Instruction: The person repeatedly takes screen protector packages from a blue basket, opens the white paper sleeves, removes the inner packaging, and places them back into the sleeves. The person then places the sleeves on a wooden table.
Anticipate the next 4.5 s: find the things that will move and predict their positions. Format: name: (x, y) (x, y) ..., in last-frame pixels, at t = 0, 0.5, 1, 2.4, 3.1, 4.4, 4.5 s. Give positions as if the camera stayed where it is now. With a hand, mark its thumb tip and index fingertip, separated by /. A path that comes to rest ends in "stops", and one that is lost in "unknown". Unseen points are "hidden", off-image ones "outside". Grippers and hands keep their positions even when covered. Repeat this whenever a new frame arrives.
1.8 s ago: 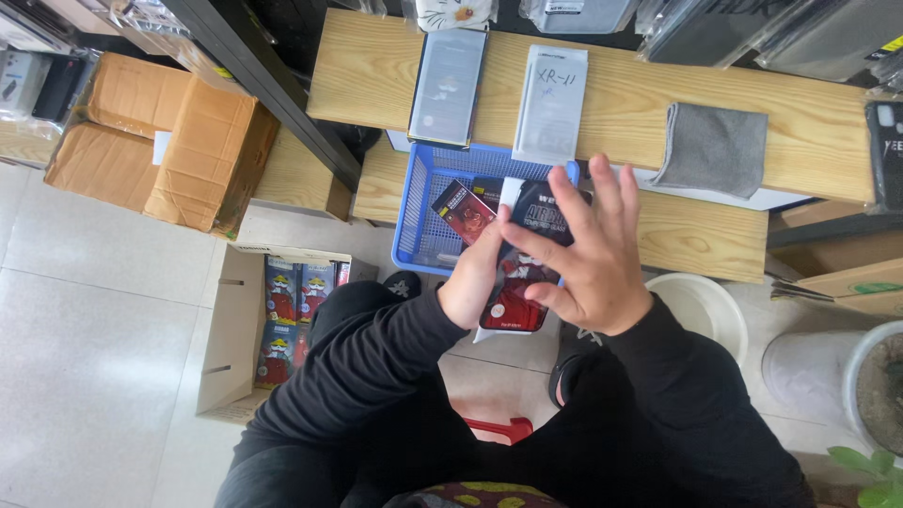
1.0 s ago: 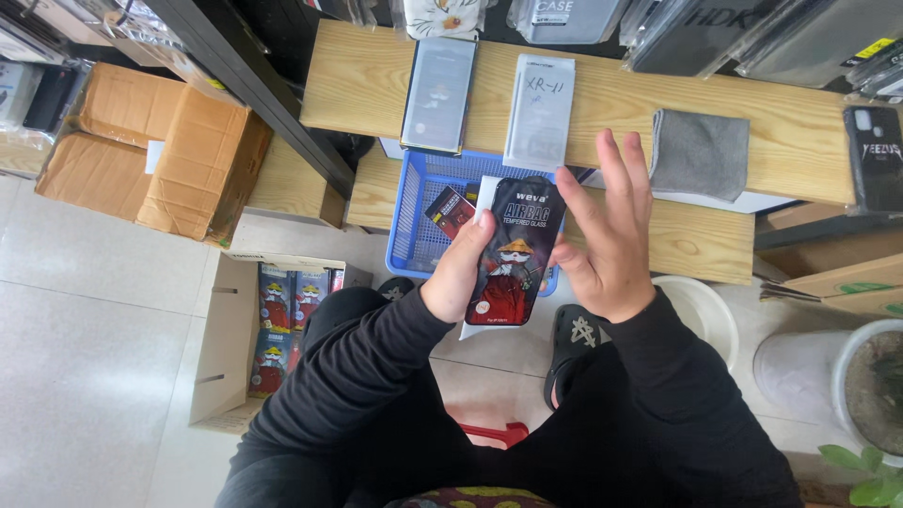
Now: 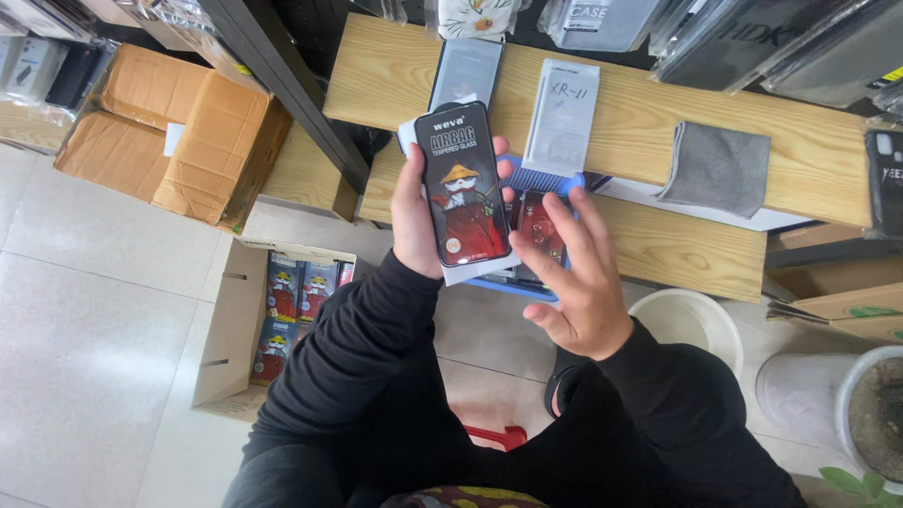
tempered glass screen protector with printed backing: (461, 185) (476, 191) (461, 190) (523, 240) (564, 268) (635, 256) (635, 254)
white paper sleeve with bold XR-11 marking: (454, 202) (458, 210) (454, 207) (500, 247) (544, 261) (506, 232) (510, 232)
left hand: (413, 146)/(500, 144) (415, 143)/(497, 132) (391, 140)/(475, 116) (513, 208)/(513, 154) (582, 288)/(569, 185) (515, 202)/(526, 163) (517, 204)/(531, 164)
right hand: (526, 319)/(510, 239) (493, 343)/(474, 277) (524, 322)/(517, 252) (531, 342)/(506, 280) (598, 289)/(581, 215) (727, 228)/(620, 180) (727, 226)/(622, 178)

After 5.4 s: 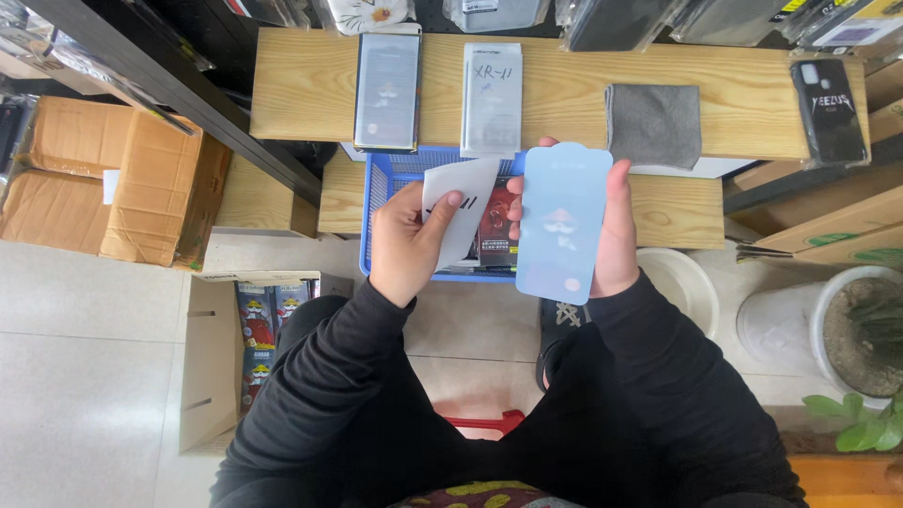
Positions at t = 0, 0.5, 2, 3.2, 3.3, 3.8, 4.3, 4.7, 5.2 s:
tempered glass screen protector with printed backing: (562, 223) (620, 172) hidden hidden hidden hidden hidden hidden hidden
white paper sleeve with bold XR-11 marking: (456, 210) (472, 212) (464, 259) (488, 253) (479, 260) (434, 214) (436, 136) (377, 89) (384, 81)
left hand: (455, 190)/(454, 198) (462, 208)/(463, 208) (488, 215)/(483, 208) (498, 217)/(478, 235) (489, 206)/(477, 225) (392, 135)/(411, 158) (438, 158)/(409, 126) (388, 116)/(377, 95) (411, 127)/(382, 96)
right hand: (629, 164)/(536, 143) (718, 151)/(682, 92) (491, 237)/(486, 204) (526, 186)/(510, 199) (514, 195)/(499, 210) (439, 275)/(440, 294) (472, 205)/(466, 234) (520, 136)/(535, 132) (495, 137)/(525, 111)

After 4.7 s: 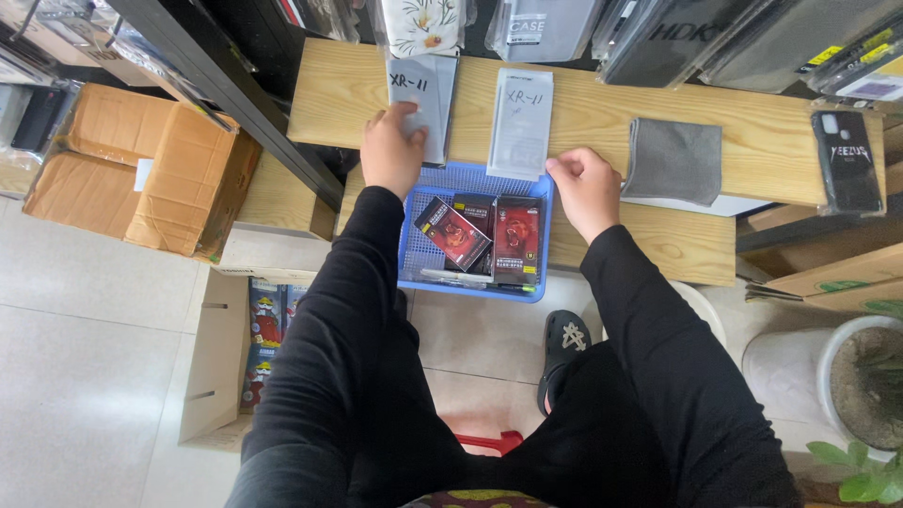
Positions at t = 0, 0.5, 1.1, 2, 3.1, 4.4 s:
white Wekome paper sleeve marked XR-11: (521, 123) (522, 120) (510, 146) (499, 233) (491, 227) (547, 326)
tempered glass screen protector with printed backing: hidden hidden hidden hidden (489, 187) (564, 272)
left hand: (422, 133)/(413, 112) (442, 145)/(418, 114) (467, 129)/(451, 110) (458, 194)/(544, 209) (448, 193)/(534, 197) (546, 325)/(592, 285)
right hand: (547, 162)/(560, 160) (522, 161)/(552, 139) (518, 188)/(515, 194) (469, 273)/(474, 272) (479, 278)/(474, 280) (634, 205)/(567, 191)

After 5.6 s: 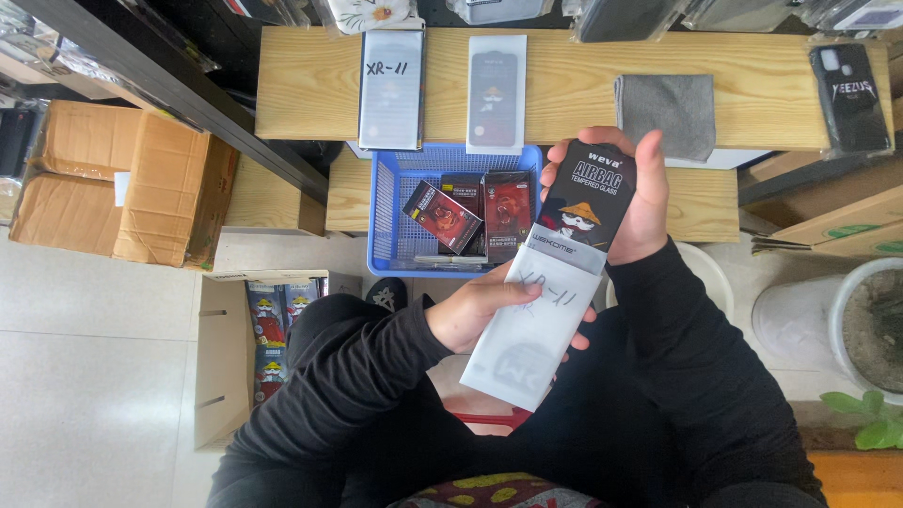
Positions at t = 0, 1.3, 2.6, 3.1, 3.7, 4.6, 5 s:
white Wekome paper sleeve marked XR-11: (533, 319) (492, 286) (444, 262) (440, 238) (465, 258) (452, 255) (485, 271)
tempered glass screen protector with printed backing: (577, 214) (505, 282) (450, 262) (446, 239) (469, 261) (457, 256) (491, 277)
left hand: (540, 296)/(585, 267) (470, 221)/(545, 235) (385, 201)/(477, 198) (391, 195)/(484, 197) (411, 202)/(501, 200) (404, 201)/(491, 207) (443, 206)/(499, 208)
right hand: (657, 137)/(582, 138) (572, 182)/(515, 162) (463, 391)/(429, 326) (453, 387)/(419, 331) (480, 352)/(442, 294) (451, 424)/(409, 356) (492, 327)/(457, 261)

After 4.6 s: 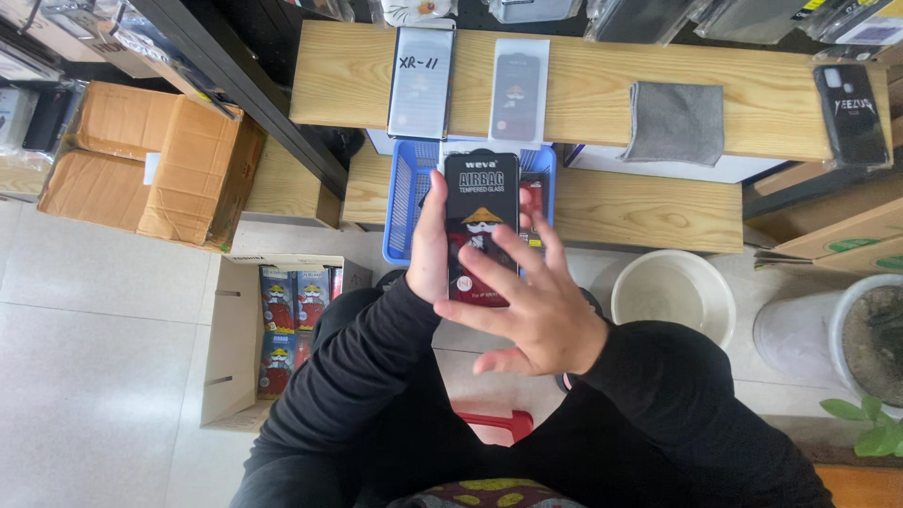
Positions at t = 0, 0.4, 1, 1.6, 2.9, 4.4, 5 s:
white Wekome paper sleeve marked XR-11: (478, 226) (507, 245) (496, 224) (512, 258) (471, 222) (444, 214) (445, 212)
tempered glass screen protector with printed backing: (483, 227) (512, 251) (499, 221) (527, 265) (474, 213) (435, 197) (439, 197)
left hand: (438, 171)/(517, 183) (473, 180)/(523, 188) (470, 165)/(536, 179) (507, 208)/(544, 206) (428, 162)/(517, 169) (367, 158)/(415, 122) (371, 161)/(416, 128)
right hand: (472, 378)/(435, 313) (514, 291)/(484, 229) (476, 350)/(448, 287) (537, 270)/(522, 198) (524, 289)/(510, 205) (516, 304)/(498, 233) (512, 312)/(498, 240)

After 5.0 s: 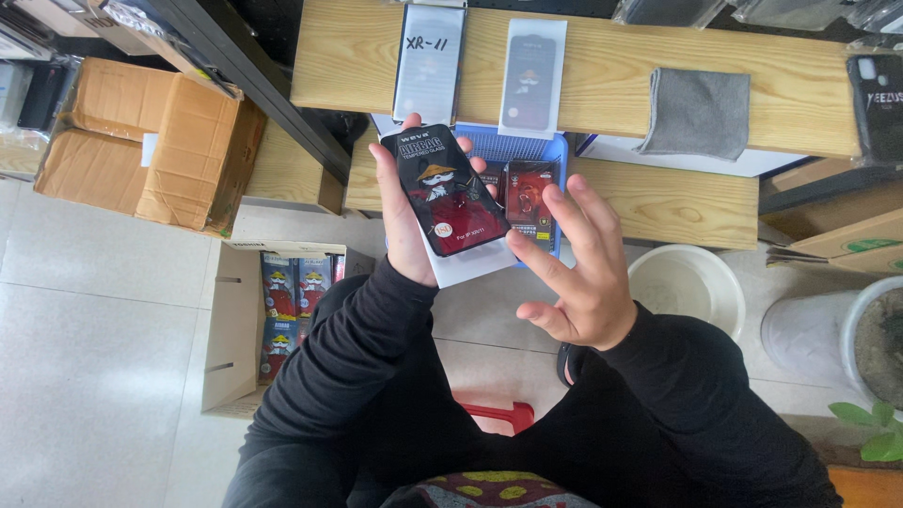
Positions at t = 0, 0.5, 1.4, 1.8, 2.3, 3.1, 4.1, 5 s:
white Wekome paper sleeve marked XR-11: (451, 206) (462, 213) (519, 263) (529, 238) (501, 224) (513, 227) (502, 239) (506, 239)
tempered glass screen protector with printed backing: (446, 189) (478, 201) (547, 261) (548, 250) (585, 233) (608, 230) (601, 232) (640, 197)
left hand: (374, 150)/(423, 115) (433, 154)/(446, 121) (568, 280)/(570, 176) (577, 270)/(546, 153) (514, 226)/(504, 138) (519, 210)/(544, 164) (492, 182)/(498, 195) (519, 202)/(505, 219)
right hand: (521, 317)/(509, 239) (506, 350)/(476, 283) (573, 288)/(547, 209) (559, 244)/(564, 167) (645, 179)/(587, 134) (678, 185)/(604, 141) (666, 180)/(593, 142) (726, 174)/(713, 109)

